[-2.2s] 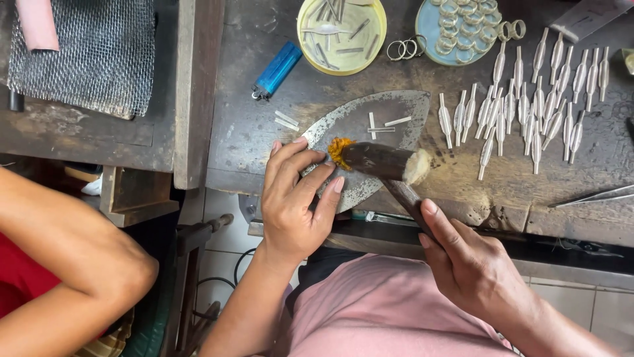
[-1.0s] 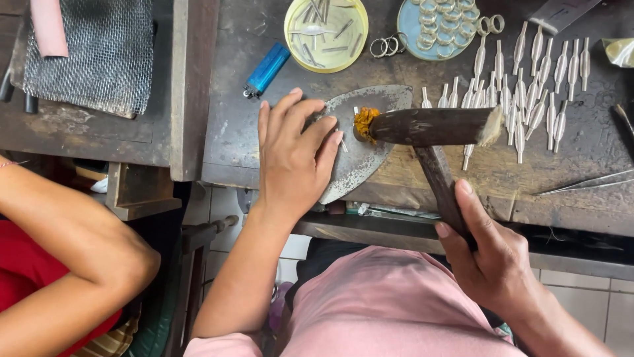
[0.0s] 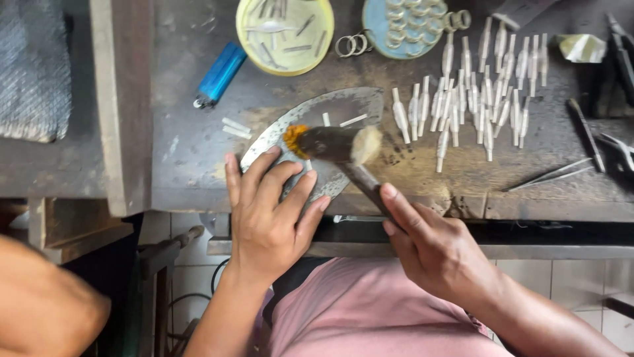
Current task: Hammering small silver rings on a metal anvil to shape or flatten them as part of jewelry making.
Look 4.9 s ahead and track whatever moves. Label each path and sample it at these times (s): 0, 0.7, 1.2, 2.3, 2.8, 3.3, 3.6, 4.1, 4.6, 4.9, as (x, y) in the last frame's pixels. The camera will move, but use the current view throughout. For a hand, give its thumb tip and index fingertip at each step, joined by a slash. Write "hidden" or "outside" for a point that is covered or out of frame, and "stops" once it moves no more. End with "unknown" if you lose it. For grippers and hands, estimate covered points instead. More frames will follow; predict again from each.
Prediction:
dark wooden hammer with orange cloth: (351, 169) (351, 184) (360, 193) (383, 121) (379, 119) (375, 120) (373, 124) (382, 127) (365, 177) (358, 177)
small flat silver strip: (307, 163) hidden hidden (360, 232) (363, 243) (364, 240) (362, 245) hidden hidden hidden
left hand: (326, 197)/(312, 181) (310, 190)/(305, 185) (301, 190)/(300, 186) (347, 239)/(350, 232) (355, 246)/(358, 239) (353, 245)/(356, 241) (345, 251)/(349, 254) (289, 178)/(291, 184) (297, 169)/(284, 187) (297, 169)/(280, 190)
right hand: (392, 231)/(390, 189) (393, 240)/(391, 202) (398, 244)/(395, 208) (388, 245)/(422, 166) (387, 249)/(412, 162) (384, 244)/(408, 157) (382, 246)/(410, 163) (408, 222)/(432, 172) (407, 240)/(408, 205) (400, 237)/(399, 202)

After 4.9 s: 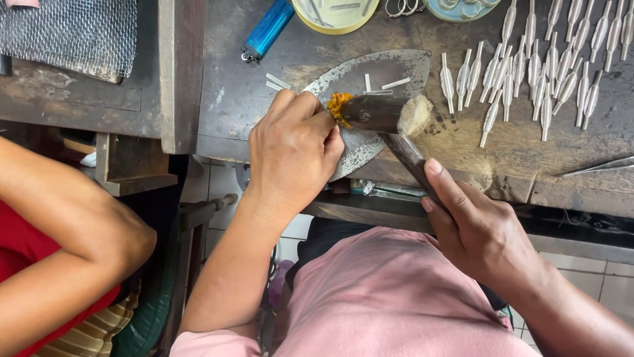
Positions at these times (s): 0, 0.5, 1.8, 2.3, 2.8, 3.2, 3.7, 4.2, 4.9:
dark wooden hammer with orange cloth: (394, 140) (398, 136) (438, 124) (431, 112) (435, 79) (417, 98) (400, 131) (391, 136) (430, 110)
small flat silver strip: hidden hidden hidden hidden (397, 213) (393, 215) hidden hidden (344, 110)
left hand: (332, 124)/(314, 142) (331, 122)/(317, 140) (340, 137)/(339, 148) (365, 174)/(364, 182) (404, 230)/(395, 204) (377, 218)/(380, 223) (333, 120)/(328, 130) (333, 124)/(324, 140) (325, 121)/(331, 132)
right hand: (431, 208)/(435, 167) (435, 208)/(440, 165) (453, 208)/(477, 165) (441, 208)/(466, 154) (417, 218)/(468, 133) (410, 216)/(457, 145) (439, 211)/(448, 164) (432, 207)/(435, 163) (440, 204)/(467, 154)

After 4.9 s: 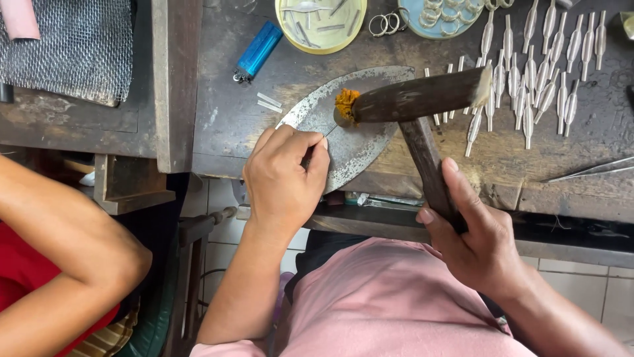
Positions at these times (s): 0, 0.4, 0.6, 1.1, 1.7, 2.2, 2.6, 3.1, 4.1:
dark wooden hammer with orange cloth: (414, 127) (420, 115) (433, 118) (432, 113) (505, 158) (396, 136) (379, 133) (378, 140) (434, 149)
small flat silver strip: (331, 131) (323, 131) (325, 129) (330, 131) (319, 132) (314, 138) stops
left hand: (313, 142)/(319, 152) (315, 140)/(314, 131) (323, 145)/(317, 134) (317, 138)/(313, 154) (331, 163)/(323, 149) (322, 169)/(312, 158) (312, 159)/(304, 157) (310, 156)/(302, 154) (345, 184)/(330, 152)
right hand: (429, 217)/(451, 169) (420, 212)/(444, 159) (422, 213)/(451, 154) (425, 214)/(455, 158) (448, 233)/(466, 214) (418, 227)/(433, 188) (411, 224)/(416, 180) (414, 224)/(416, 184) (446, 233)/(469, 198)

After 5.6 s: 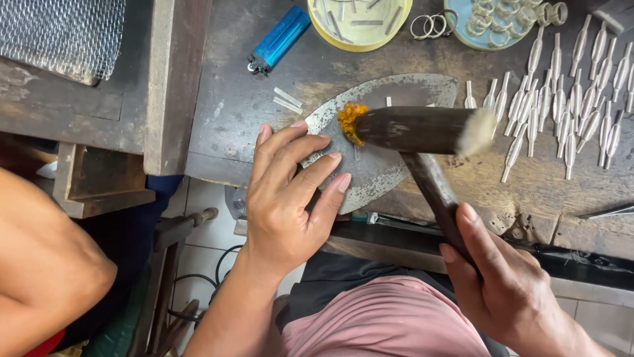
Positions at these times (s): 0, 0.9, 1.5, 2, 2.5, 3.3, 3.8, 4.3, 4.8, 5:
dark wooden hammer with orange cloth: (419, 159) (494, 157) (523, 158) (523, 160) (535, 158) (516, 135) (445, 155) (429, 158) (439, 185) (416, 183)
small flat silver strip: (357, 151) (328, 116) (310, 94) (303, 91) (298, 88) stops
left hand: (344, 175)/(337, 164) (389, 211)/(373, 176) (323, 95)/(315, 107) (411, 134)/(411, 97) (393, 118)/(412, 124) (377, 186)/(362, 165) (362, 188)/(352, 166) (354, 179)/(342, 169) (335, 172)/(337, 173) (337, 171)/(337, 175)
right hand: (453, 256)/(473, 212) (483, 279)/(527, 223) (514, 282)/(547, 213) (522, 282)/(543, 201) (531, 280)/(551, 201) (502, 280)/(547, 211) (464, 258)/(497, 215) (454, 256)/(477, 211) (459, 271)/(487, 229) (451, 269)/(468, 230)

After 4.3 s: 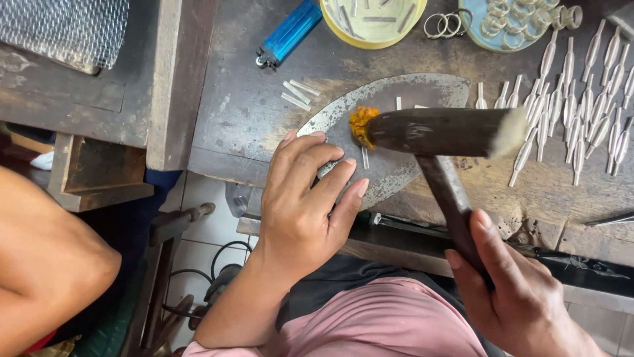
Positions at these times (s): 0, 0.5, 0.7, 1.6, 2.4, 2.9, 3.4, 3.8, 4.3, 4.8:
dark wooden hammer with orange cloth: (435, 162) (444, 188) (421, 186) (512, 171) (450, 164) (411, 153) (428, 174) (468, 167) (475, 156) (457, 152)
small flat silver strip: (365, 157) (365, 157) hidden hidden (369, 145) (366, 148) (367, 159) (365, 143) hidden hidden
left hand: (362, 181)/(350, 171) (344, 173)/(346, 175) (347, 173)/(345, 177) (380, 220)/(382, 219) (380, 188)/(372, 169) (376, 187)/(365, 169) (357, 180)/(348, 179) (383, 196)/(370, 159) (387, 184)/(383, 184) (390, 145)/(381, 134)
right hand: (458, 259)/(483, 216) (462, 275)/(492, 234) (454, 272)/(474, 234) (493, 273)/(548, 237) (471, 263)/(498, 225) (447, 253)/(467, 209) (456, 263)/(481, 227) (472, 262)/(516, 227) (478, 263)/(523, 224) (464, 266)/(499, 216)

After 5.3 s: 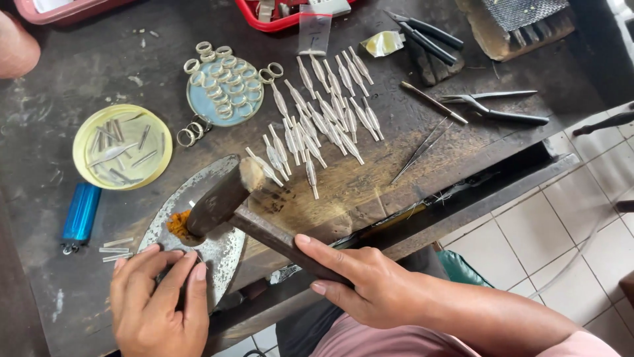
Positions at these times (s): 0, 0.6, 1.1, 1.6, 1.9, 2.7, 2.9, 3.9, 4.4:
dark wooden hammer with orange cloth: (246, 218) (252, 220) (246, 215) (246, 232) (269, 201) (210, 235) (220, 256) (260, 222) (257, 220)
left hand: (199, 265)/(194, 256) (223, 274)/(192, 259) (204, 283)/(185, 282) (195, 292)/(187, 294) (218, 285)/(197, 275) (175, 294)/(170, 290) (178, 291)/(173, 285) (192, 311)/(197, 316) (163, 278)/(161, 265)
right hand: (319, 285)/(306, 237) (329, 286)/(312, 244) (321, 278)/(303, 243) (320, 281)/(295, 254) (336, 273)/(326, 231) (294, 291)/(265, 257) (303, 297)/(273, 271) (325, 286)/(312, 248) (325, 283)/(310, 247)

